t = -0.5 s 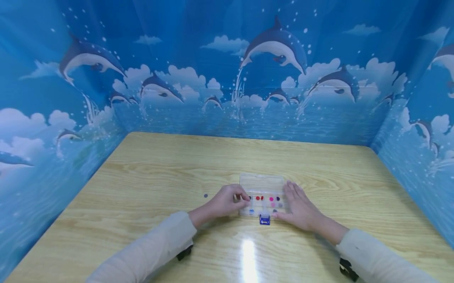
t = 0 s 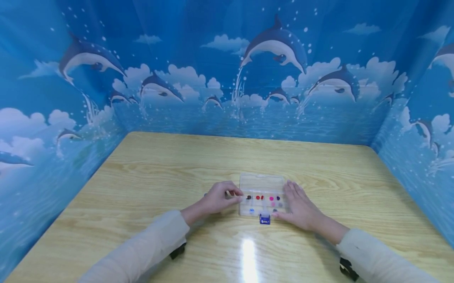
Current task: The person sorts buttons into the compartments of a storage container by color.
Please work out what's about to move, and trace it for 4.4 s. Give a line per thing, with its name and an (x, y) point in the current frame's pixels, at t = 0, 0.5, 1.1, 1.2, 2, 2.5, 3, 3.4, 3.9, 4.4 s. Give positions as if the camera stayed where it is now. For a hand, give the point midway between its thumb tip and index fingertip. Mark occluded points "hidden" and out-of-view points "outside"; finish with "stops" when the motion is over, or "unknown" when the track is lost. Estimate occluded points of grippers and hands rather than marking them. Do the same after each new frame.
left hand: (242, 199) (233, 191) (225, 185) (224, 184) (218, 186) (213, 188) (208, 192) (206, 193) stops

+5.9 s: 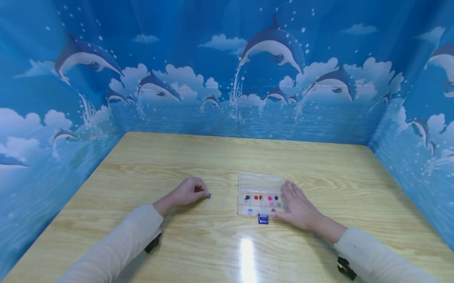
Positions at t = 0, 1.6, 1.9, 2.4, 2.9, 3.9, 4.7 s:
gray button: (209, 195) (220, 192) (224, 192) (233, 192) (242, 192) (260, 197) (273, 204)
left hand: (207, 196) (218, 192) (222, 192) (231, 192) (240, 192) (258, 201) (271, 205)

